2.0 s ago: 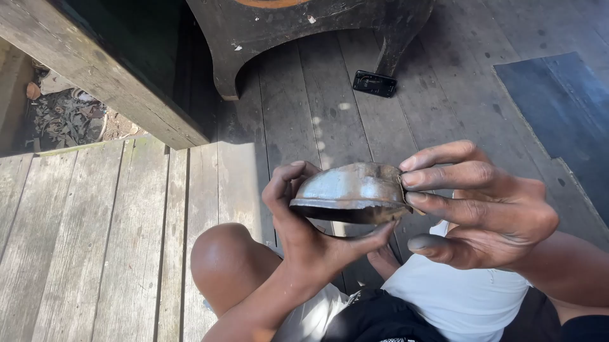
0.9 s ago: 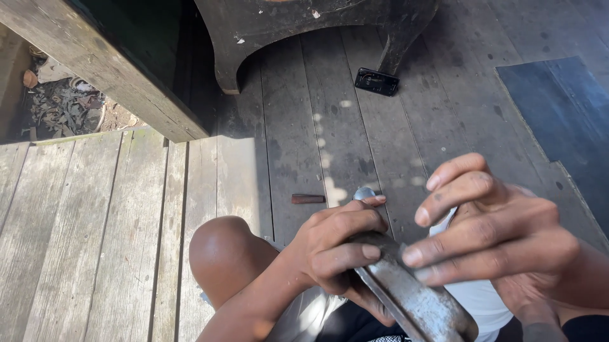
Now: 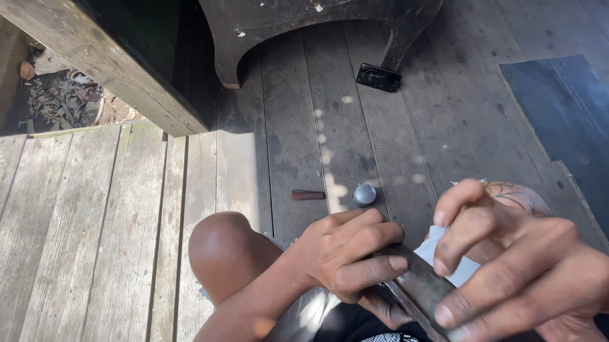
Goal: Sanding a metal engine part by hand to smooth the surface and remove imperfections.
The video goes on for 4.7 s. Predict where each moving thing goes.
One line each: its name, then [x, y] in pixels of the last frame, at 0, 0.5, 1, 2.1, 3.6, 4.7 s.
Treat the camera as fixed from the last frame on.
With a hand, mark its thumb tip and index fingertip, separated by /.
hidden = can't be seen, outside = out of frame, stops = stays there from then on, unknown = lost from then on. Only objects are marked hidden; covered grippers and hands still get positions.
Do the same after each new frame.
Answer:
rusty metal engine cover: [423, 294] [432, 303] [420, 290] [408, 258] [395, 236] [400, 241]
small piece of sandpaper: hidden hidden hidden hidden [397, 243] [428, 187]
left hand: [416, 303]/[398, 259] [413, 299]/[398, 261] [410, 293]/[395, 254] [401, 268]/[381, 229] [396, 251]/[368, 218] [401, 318]/[429, 214]
right hand: [533, 322]/[463, 338] [527, 317]/[453, 334] [508, 316]/[443, 304] unknown

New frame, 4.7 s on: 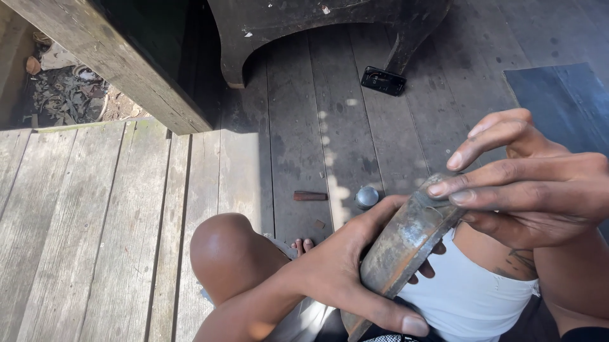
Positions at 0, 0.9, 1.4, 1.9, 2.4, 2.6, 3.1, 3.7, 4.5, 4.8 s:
rusty metal engine cover: [404, 247] [380, 194] [388, 204] [395, 225] [397, 226] [399, 225] [398, 222] [400, 226] [391, 202] [394, 204]
small piece of sandpaper: [433, 193] [408, 167] [421, 163] [430, 186] [433, 191] [425, 210] [433, 198] [424, 228] hidden hidden
left hand: [405, 324]/[434, 220] [397, 253]/[344, 148] [398, 273]/[359, 150] [395, 299]/[378, 170] [394, 298]/[381, 168] [396, 293]/[380, 168] [398, 285]/[376, 167] [400, 285]/[377, 169] [367, 246]/[369, 158] [376, 257]/[375, 161]
right hand: [461, 220]/[458, 209] [434, 252]/[412, 187] [436, 288]/[411, 185] [465, 255]/[428, 219] [514, 304]/[431, 221] [487, 287]/[428, 234] [444, 245]/[425, 221] [446, 270]/[416, 256] [404, 292]/[392, 222] [401, 268]/[394, 221]

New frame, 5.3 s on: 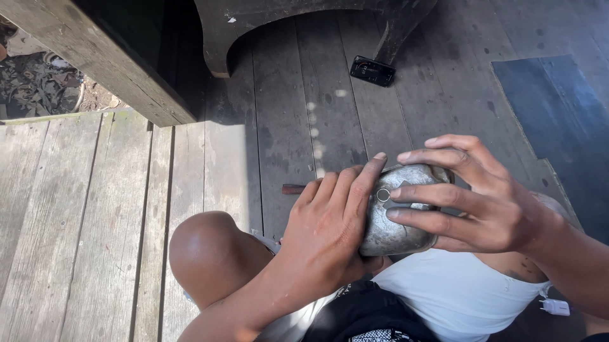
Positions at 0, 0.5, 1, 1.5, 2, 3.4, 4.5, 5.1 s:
rusty metal engine cover: [400, 209] [420, 173] [339, 161] [371, 207] [376, 219] [369, 215] [361, 217] [331, 199]
small piece of sandpaper: [400, 202] [499, 155] [370, 217] [387, 255] [381, 205] hidden [383, 195] [361, 208]
left hand: [375, 257]/[378, 153] [403, 242]/[310, 114] [277, 153]/[340, 124] [308, 182]/[357, 178] [322, 190]/[368, 180] [338, 198]/[381, 212] [307, 193]/[354, 182] [266, 187]/[318, 165]
right hand: [409, 226]/[396, 214] [454, 188]/[504, 168] [363, 276]/[366, 228] [419, 332]/[371, 260] [418, 325]/[369, 229] [416, 325]/[368, 247] [426, 312]/[375, 227] [410, 313]/[355, 232]

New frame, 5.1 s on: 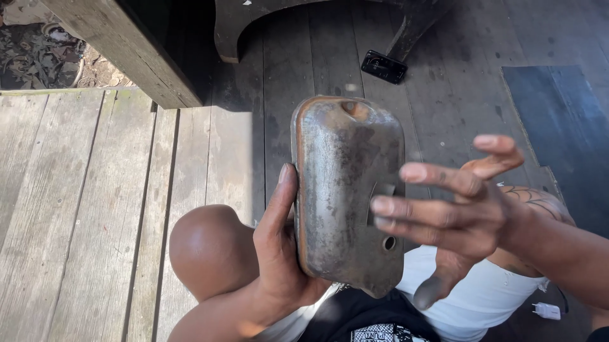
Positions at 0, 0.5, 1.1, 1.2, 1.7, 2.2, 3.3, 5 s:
rusty metal engine cover: [349, 193] [352, 196] [355, 203] [353, 200] [352, 203] [352, 205] [338, 193] [309, 179]
small piece of sandpaper: [381, 204] [386, 188] [388, 184] [368, 257] [391, 189] [389, 191] [360, 256] [328, 161]
left hand: [283, 176]/[338, 157] [288, 173]/[341, 157] [289, 177]/[348, 164] [291, 176]/[348, 163] [285, 179]/[347, 161] [284, 181]/[342, 160] [275, 182]/[332, 159] [244, 167]/[304, 124]
right hand: [426, 313]/[372, 228] [431, 312]/[379, 221] [442, 306]/[383, 213] [438, 341]/[372, 252] [440, 300]/[388, 212] [454, 313]/[385, 221] outside/[363, 255] [488, 173]/[474, 100]

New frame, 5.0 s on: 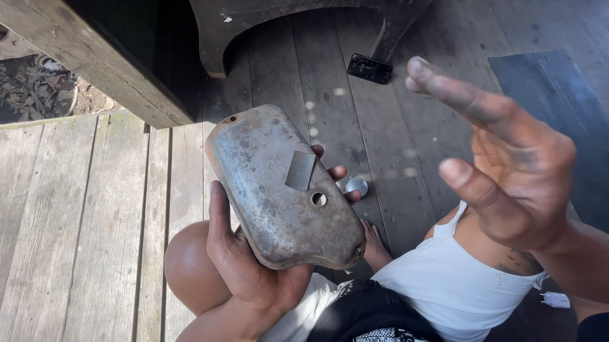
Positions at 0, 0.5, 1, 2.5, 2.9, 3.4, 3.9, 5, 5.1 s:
rusty metal engine cover: [283, 190] [247, 180] [306, 188] [330, 220] [323, 216] [316, 207] [313, 205] [302, 198] [302, 205]
small piece of sandpaper: [301, 170] [301, 170] [301, 170] [334, 154] [330, 160] [328, 154] [323, 189] [309, 242] [312, 211]
left hand: [215, 184]/[275, 135] [184, 181]/[245, 129] [241, 178]/[305, 144] [265, 196]/[323, 171] [259, 194]/[318, 172] [258, 190]/[315, 168] [254, 192]/[310, 171] [245, 195]/[301, 169] [243, 200]/[298, 173]

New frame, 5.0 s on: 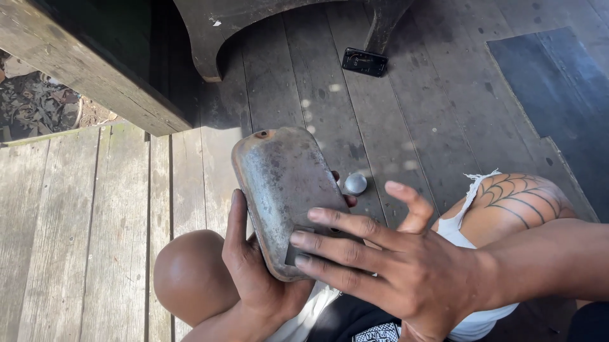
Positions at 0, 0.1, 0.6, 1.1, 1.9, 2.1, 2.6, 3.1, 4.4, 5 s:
rusty metal engine cover: [293, 202] [294, 209] [296, 209] [303, 211] [296, 200] [308, 214] [306, 211] [308, 211] [338, 242] [341, 245]
small piece of sandpaper: [298, 247] [299, 216] [301, 183] [300, 167] [307, 199] [297, 169] [289, 162] [288, 162] [321, 174] [326, 244]
left hand: [236, 203]/[291, 173] [234, 208]/[288, 178] [233, 210]/[289, 180] [242, 214]/[292, 180] [244, 201]/[295, 173] [251, 217]/[297, 181] [255, 215]/[293, 181] [256, 212]/[299, 178] [276, 201]/[331, 191] [278, 213]/[330, 199]
right hand: [378, 336]/[303, 257] [373, 329]/[301, 222] [350, 309]/[306, 189] [347, 298]/[305, 176] outside/[310, 207] [336, 315]/[297, 180] [323, 300]/[293, 170] [328, 306]/[293, 172] [413, 319]/[327, 192] [407, 326]/[328, 265]

